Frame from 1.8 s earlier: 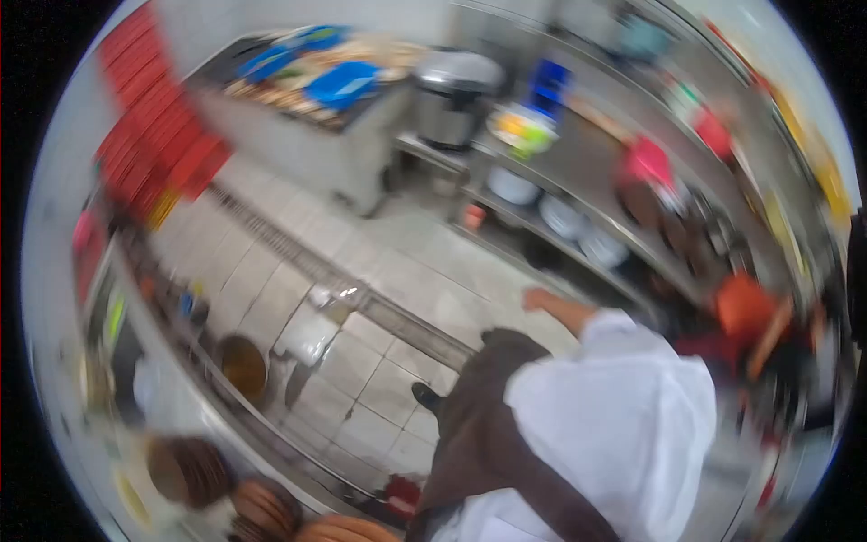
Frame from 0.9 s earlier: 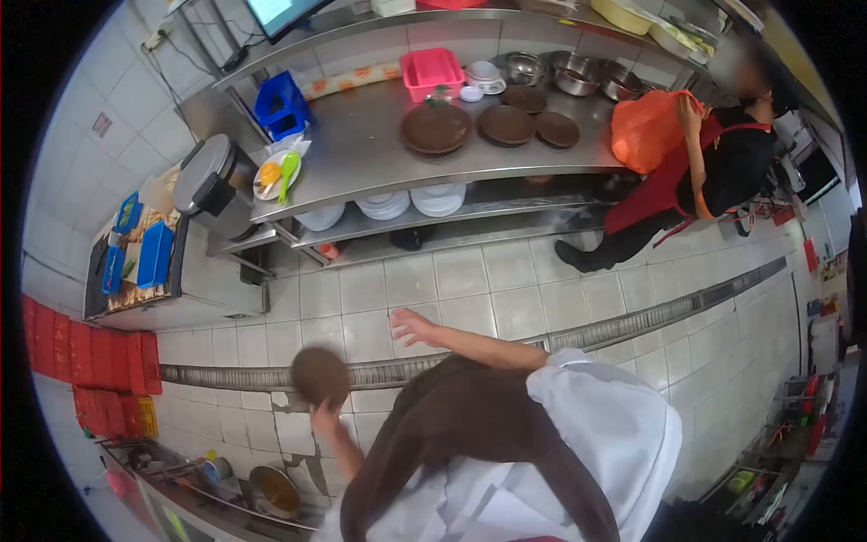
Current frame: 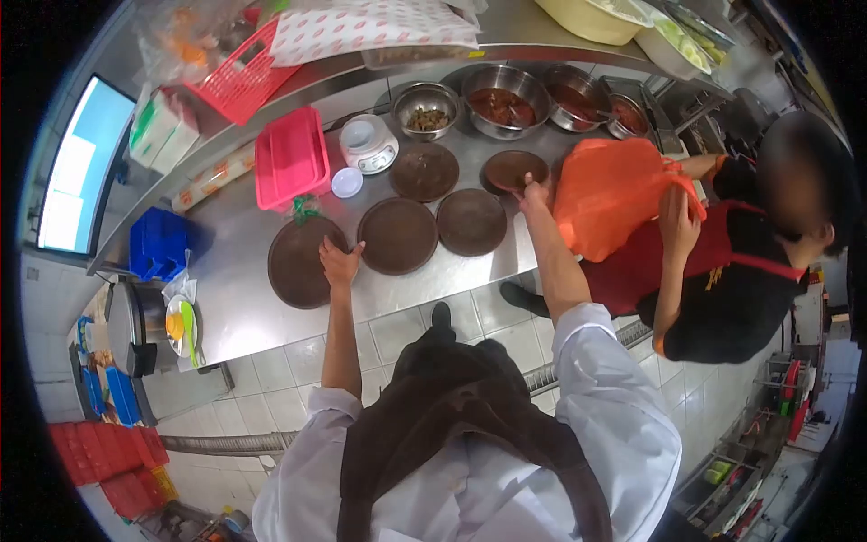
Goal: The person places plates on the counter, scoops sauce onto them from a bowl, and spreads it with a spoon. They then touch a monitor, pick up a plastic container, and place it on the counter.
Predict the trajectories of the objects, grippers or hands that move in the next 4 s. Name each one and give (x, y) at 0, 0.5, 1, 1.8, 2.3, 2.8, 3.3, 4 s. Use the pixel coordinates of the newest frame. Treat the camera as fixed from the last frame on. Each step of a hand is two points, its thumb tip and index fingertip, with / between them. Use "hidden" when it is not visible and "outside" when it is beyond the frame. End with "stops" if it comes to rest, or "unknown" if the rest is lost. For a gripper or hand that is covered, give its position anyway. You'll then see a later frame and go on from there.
small reddish-brown clay plate: (515, 171) (523, 161) (523, 161) (513, 162) (492, 161) stops
large brown clay plate: (308, 262) (321, 259) (362, 259) (365, 258) (363, 250) stops
medium dark brown clay plate: (397, 236) (402, 233) (448, 251) (446, 244) stops
small dark brown clay plate: (471, 222) (474, 220) (517, 239) (517, 221) stops
left hand: (361, 246)/(324, 235) (378, 248)/(348, 241) (418, 264)/(397, 252) (420, 259)/(401, 244) (423, 245)/(399, 244) (422, 224)/(391, 226) (395, 258)/(376, 248) (661, 194)/(660, 190)
right hand: (528, 174)/(542, 172) (474, 211)/(473, 179) (523, 210)/(521, 197) (518, 199)/(503, 189) (490, 192)/(476, 179) (435, 214)/(433, 199) (521, 193)/(526, 175) (607, 100)/(615, 107)

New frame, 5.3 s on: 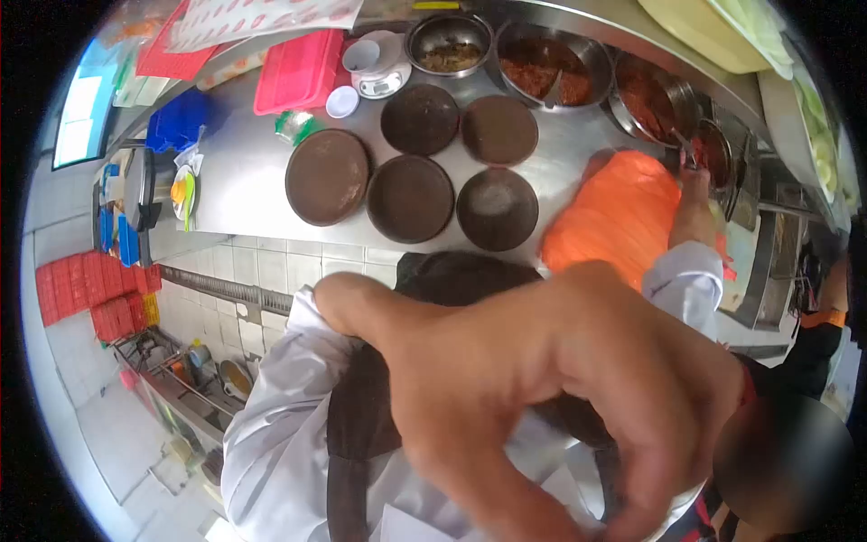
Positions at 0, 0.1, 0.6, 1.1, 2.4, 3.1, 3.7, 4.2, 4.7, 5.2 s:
small steel bowl of red sauce: (710, 153) (709, 152) (718, 162) (735, 175) (422, 174) (423, 166) (430, 167) (427, 161) (413, 168) (436, 159)
long metal spoon: hidden hidden hidden hidden hidden (455, 188) (479, 175) (524, 136) (513, 160) (457, 195)
left hand: (601, 538)/(639, 480) (540, 521)/(614, 480) outside/(621, 532) (369, 262)/(422, 248) (422, 219)/(416, 187) (397, 200)/(379, 167) (404, 201)/(412, 185) (403, 197)/(410, 178) (390, 203)/(398, 185) (408, 192)/(412, 172)
right hand: (704, 155)/(698, 147) (707, 159)/(702, 150) (716, 172)/(712, 163) (727, 182)/(724, 171) (418, 198)/(416, 185) (488, 179)/(475, 178) (532, 180)/(516, 173) (574, 151)/(558, 143) (531, 179)/(521, 169) (480, 207)/(471, 199)

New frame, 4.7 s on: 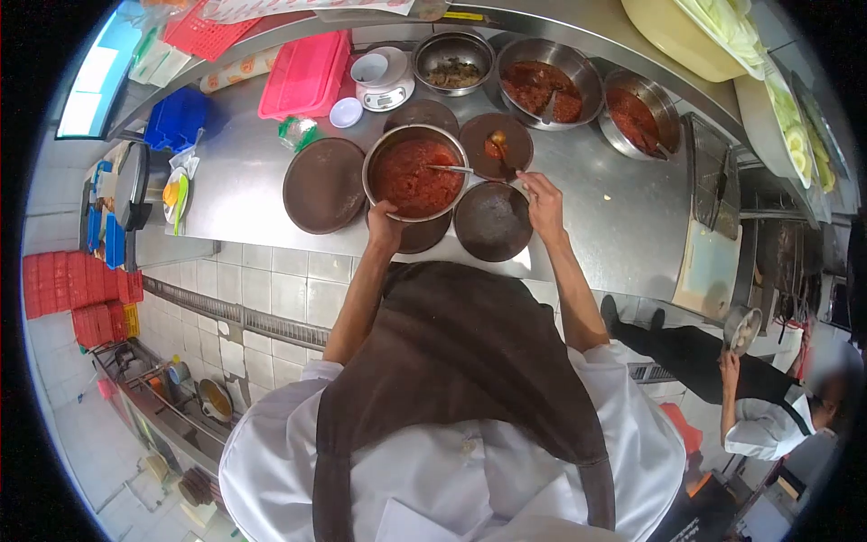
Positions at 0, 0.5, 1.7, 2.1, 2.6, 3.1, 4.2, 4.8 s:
small steel bowl of red sauce: (416, 172) (438, 164) (406, 198) (438, 196) (408, 190) (401, 191) (444, 167) (419, 160)
long metal spoon: (512, 165) (465, 190) (511, 244) (455, 228) (526, 242) (520, 244) (472, 190) (539, 152)
left hand: (393, 204)/(400, 189) (412, 194)/(414, 177) (376, 226)/(387, 211) (404, 222)/(413, 204) (380, 220)/(391, 202) (374, 220)/(385, 203) (413, 193)/(420, 180) (397, 189)/(405, 173)
right hand: (529, 183)/(519, 173) (487, 201)/(478, 194) (527, 277)/(524, 267) (482, 245)/(474, 238) (554, 274)/(547, 265) (534, 264)/(530, 255) (508, 193)/(496, 189) (568, 168)/(560, 161)

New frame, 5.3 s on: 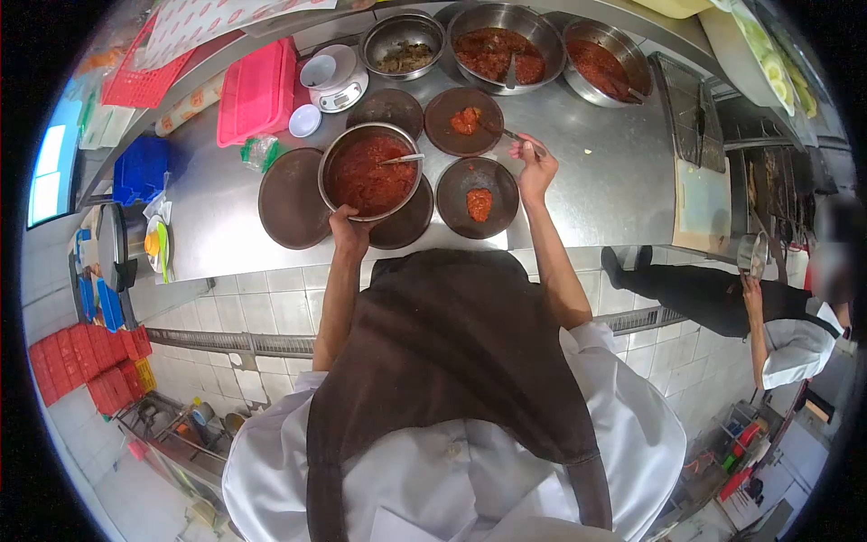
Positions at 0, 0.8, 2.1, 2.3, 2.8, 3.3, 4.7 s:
small steel bowl of red sauce: (370, 172) (364, 182) (379, 184) (387, 180) (394, 176) (385, 174) (413, 160)
long metal spoon: (504, 131) (497, 140) (495, 209) (434, 212) (426, 211) (513, 194) (462, 182)
left hand: (354, 208)/(359, 187) (343, 219)/(352, 196) (354, 220)/(362, 196) (363, 215)/(368, 188) (370, 213)/(375, 189) (364, 209)/(370, 190) (398, 205)/(401, 206)
right hand: (527, 141)/(520, 136) (516, 152)/(509, 143) (518, 240)/(511, 230) (474, 224)/(463, 217) (457, 207)/(445, 203) (549, 212)/(540, 204) (476, 202)/(477, 189)

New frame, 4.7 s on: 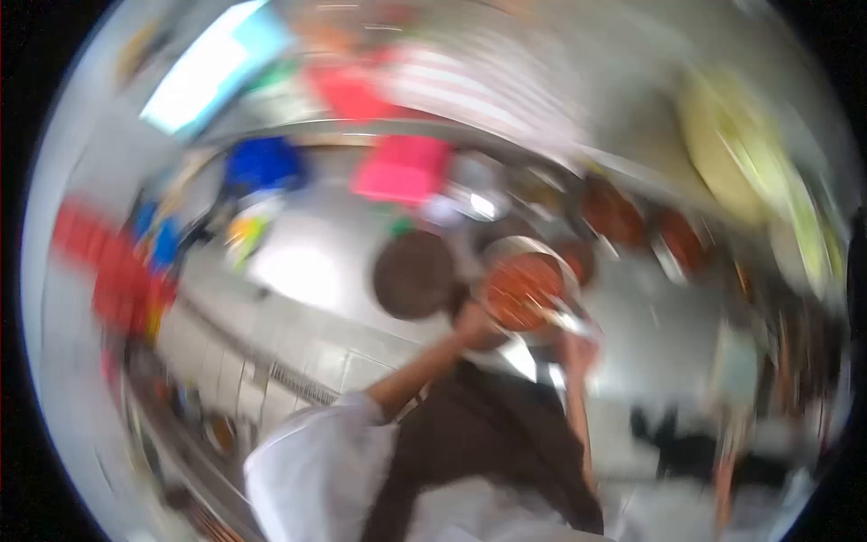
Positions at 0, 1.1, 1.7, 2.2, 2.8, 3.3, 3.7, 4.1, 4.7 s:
small steel bowl of red sauce: (524, 286) (696, 323) (704, 311) (678, 318) (648, 321) (547, 315) (487, 310) (460, 309) (432, 287)
long metal spoon: (558, 317) hidden hidden (693, 346) (671, 335) (587, 319) (516, 337) (490, 330) (496, 294)
left hand: (500, 318)/(500, 319) (623, 319)/(621, 312) (605, 308)/(604, 303) (683, 311)/(678, 295) (620, 338)/(614, 313) (515, 344)/(518, 327) (463, 343)/(473, 323) (436, 339)/(444, 321) (413, 321)/(422, 303)
right hand: (564, 337)/(567, 326) (703, 343)/(696, 343) (708, 329)/(699, 331) (691, 340)/(685, 336) (667, 338)/(666, 331) (609, 313)/(612, 307) (540, 337)/(535, 333) (516, 321)/(506, 323) (548, 295)/(538, 296)

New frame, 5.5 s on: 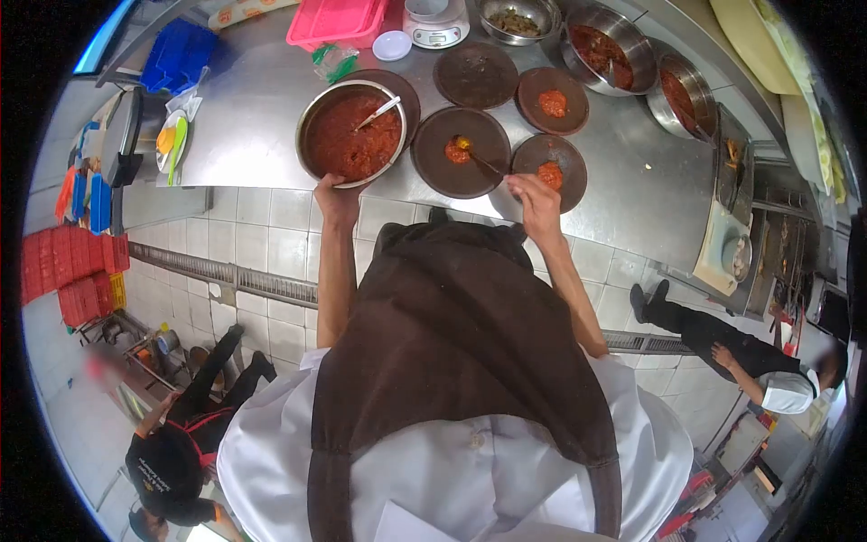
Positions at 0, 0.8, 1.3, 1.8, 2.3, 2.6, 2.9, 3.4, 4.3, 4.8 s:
small steel bowl of red sauce: (352, 133) (392, 121) (399, 111) (365, 117) (373, 119) (378, 117) (405, 110) (567, 139) (709, 175) (717, 138)
long metal spoon: (489, 165) (448, 138) (512, 132) (497, 162) (485, 170) (492, 172) (526, 146) (607, 174) (716, 206) (721, 158)
left hand: (339, 176)/(342, 150) (375, 163)/(371, 138) (380, 151)/(386, 146) (353, 157)/(360, 130) (357, 164)/(366, 150) (361, 160)/(368, 138) (384, 151)/(380, 127) (522, 157)/(533, 142) (622, 158)/(621, 156) (572, 67)/(560, 59)
right hand: (519, 187)/(510, 179) (499, 121)/(485, 124) (564, 137)/(553, 132) (528, 177)/(519, 172) (519, 191)/(509, 185) (524, 183)/(516, 178) (588, 172)/(573, 161) (598, 184)/(599, 184) (706, 202)/(707, 196) (703, 173)/(703, 173)

